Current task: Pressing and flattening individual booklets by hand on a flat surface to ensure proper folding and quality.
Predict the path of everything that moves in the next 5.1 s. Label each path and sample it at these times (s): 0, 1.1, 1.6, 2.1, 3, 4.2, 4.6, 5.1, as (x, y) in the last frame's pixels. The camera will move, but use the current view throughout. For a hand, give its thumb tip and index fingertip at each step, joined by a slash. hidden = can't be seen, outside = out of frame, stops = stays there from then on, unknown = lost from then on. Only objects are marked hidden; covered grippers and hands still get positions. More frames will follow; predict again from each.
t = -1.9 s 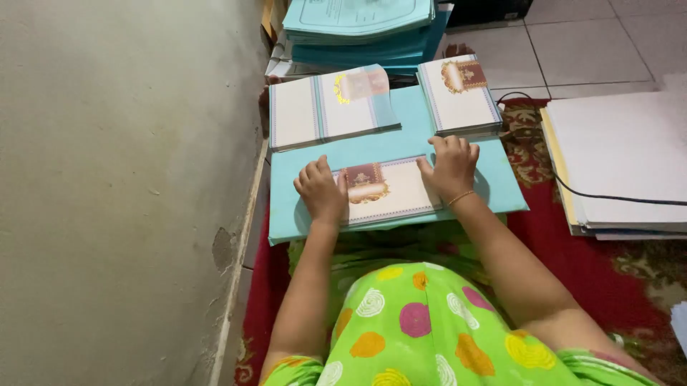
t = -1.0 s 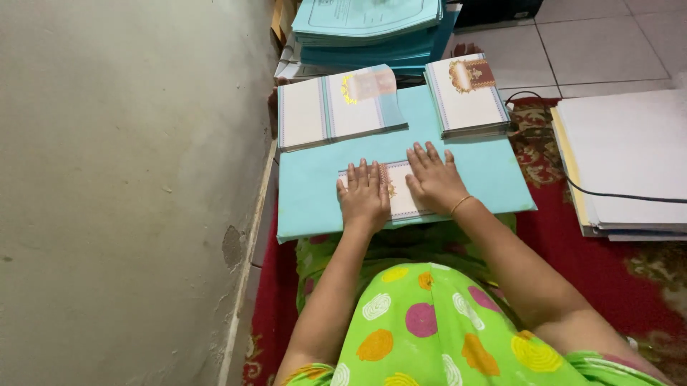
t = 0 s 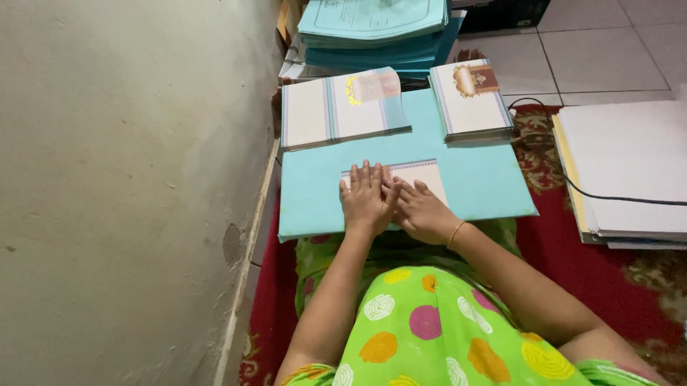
left hand: (400, 183)/(379, 166) (402, 184)/(380, 167) (390, 185)/(381, 166) (392, 185)/(380, 166) (425, 204)/(413, 175) (419, 199)/(397, 171) (408, 193)/(382, 170) (426, 209)/(416, 177)
right hand: (390, 215)/(382, 193) (409, 185)/(411, 161) (394, 213)/(390, 188) (390, 214)/(384, 193) (416, 172)/(420, 151) stops

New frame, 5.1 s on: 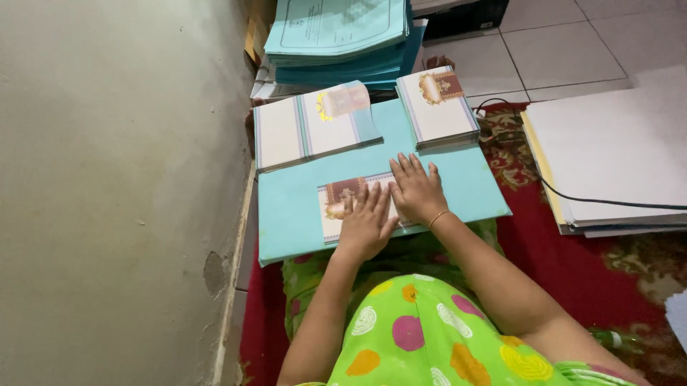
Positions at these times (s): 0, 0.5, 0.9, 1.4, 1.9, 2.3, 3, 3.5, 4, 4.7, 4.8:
cream booklet with maroon and gold emblem: (372, 206) (360, 203) (342, 202) (345, 204) (378, 100) (438, 89) (435, 103) stops
cream booklet with maroon and gold emblem: (315, 125) (315, 125) (315, 125) (315, 125) (315, 125) (315, 125) (315, 125) (315, 125) (311, 126) (351, 212) (352, 212)
left hand: (401, 219)/(388, 188) (375, 205)/(353, 184) (357, 206)/(327, 173) (359, 208)/(327, 179) (391, 146)/(348, 122) (431, 134)/(406, 100) (429, 140)/(418, 123) (319, 152)/(302, 133) (315, 164)/(313, 146) (374, 205)/(341, 179) (374, 204)/(341, 177)
right hand: (390, 183)/(391, 163) (385, 184)/(385, 166) (371, 194)/(363, 167) (368, 191)/(361, 170) (418, 106)/(415, 100) (467, 102)/(474, 90) (462, 115)/(471, 106) (349, 145)/(343, 119) (354, 137)/(351, 133) (413, 240)/(402, 226) (412, 247)/(401, 217)

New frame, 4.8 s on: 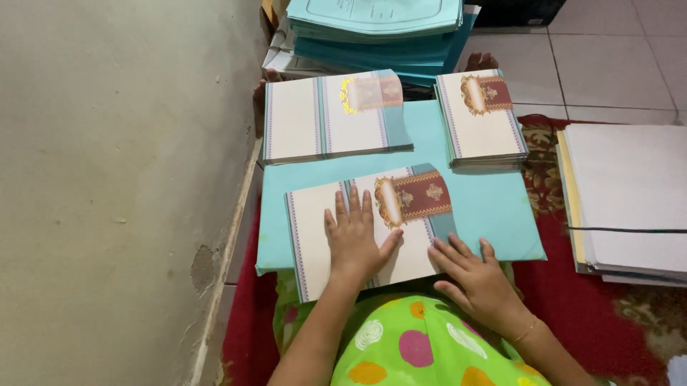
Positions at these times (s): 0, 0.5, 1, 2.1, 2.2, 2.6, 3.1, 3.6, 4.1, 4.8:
left hand: (401, 229)/(366, 191) (389, 218)/(361, 190) (387, 220)/(360, 191) (389, 222)/(360, 193) (390, 221)/(361, 192) (407, 294)/(420, 256) (402, 250)/(381, 211) (369, 204)/(345, 176) (374, 206)/(359, 172) (386, 205)/(353, 180)
right hand: (436, 285)/(428, 248) (397, 229)/(408, 189) (389, 192)/(404, 162) (411, 272)/(417, 230) (400, 230)/(410, 194) (394, 196)/(403, 166) (395, 195)/(403, 166) stops

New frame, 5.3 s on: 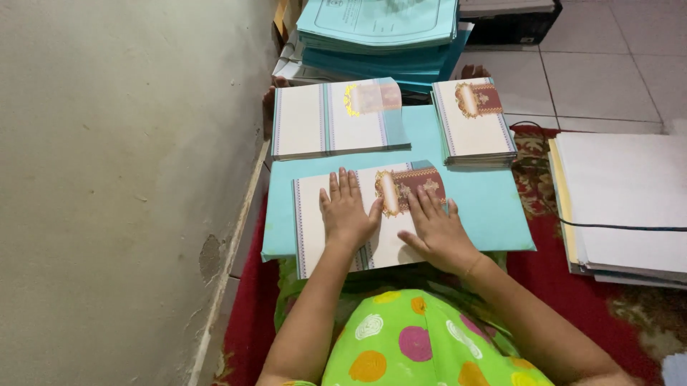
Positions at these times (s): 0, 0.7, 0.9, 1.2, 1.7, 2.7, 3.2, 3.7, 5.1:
left hand: (381, 198)/(353, 175) (379, 198)/(350, 175) (379, 197)/(349, 174) (378, 197)/(348, 173) (379, 197)/(350, 174) (366, 196)/(347, 171) (363, 193)/(347, 165) (375, 208)/(362, 178) (338, 251)/(333, 217)
right hand: (396, 232)/(408, 197) (389, 204)/(400, 174) (386, 200)/(403, 171) (399, 253)/(413, 214) (395, 250)/(416, 213) (387, 184)/(404, 161) (389, 181)/(403, 161) (391, 181)/(402, 162) (397, 178)/(403, 164)

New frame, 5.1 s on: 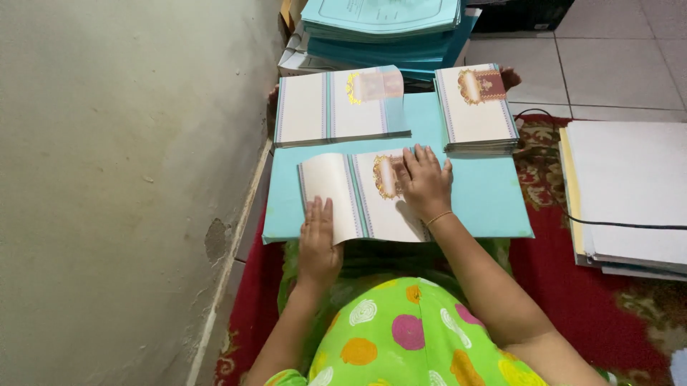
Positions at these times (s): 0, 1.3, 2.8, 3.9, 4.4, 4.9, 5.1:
cream booklet with maroon and gold emblem: (369, 196) (386, 197) stops
left hand: (335, 234)/(330, 201) (381, 179)/(362, 158) (392, 225)/(374, 195) (382, 192)/(361, 168) (373, 172)/(351, 152) (371, 173)/(355, 152) (380, 191)/(365, 168)
right hand: (396, 164)/(403, 151) (384, 172)/(386, 155) stops

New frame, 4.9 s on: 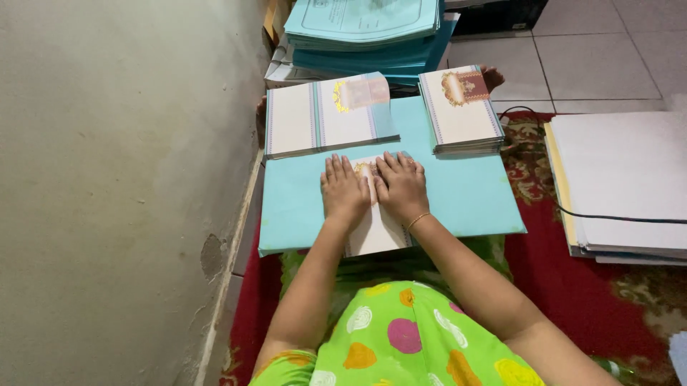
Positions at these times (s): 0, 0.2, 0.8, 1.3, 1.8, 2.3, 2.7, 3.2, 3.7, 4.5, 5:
cream booklet with maroon and gold emblem: (377, 204) (377, 203) (377, 203) (379, 207) (374, 198) (356, 161) (378, 185) (385, 181) (384, 186) stops
left hand: (362, 178)/(345, 158) (372, 196)/(356, 174) (377, 202)/(363, 178) (363, 171)/(343, 152) (401, 253)/(370, 193) (368, 237)/(364, 224) (357, 233)/(339, 196) (392, 232)/(370, 203) (387, 174)/(361, 148) (407, 233)/(364, 191) (395, 196)/(359, 165)
right hand: (376, 178)/(376, 160) (376, 178)/(376, 160) (375, 178)/(376, 161) (377, 181)/(376, 162) (395, 163)/(391, 144) (415, 172)/(413, 149) (406, 198)/(403, 173) (394, 191)/(368, 159) (376, 191)/(365, 172) stops

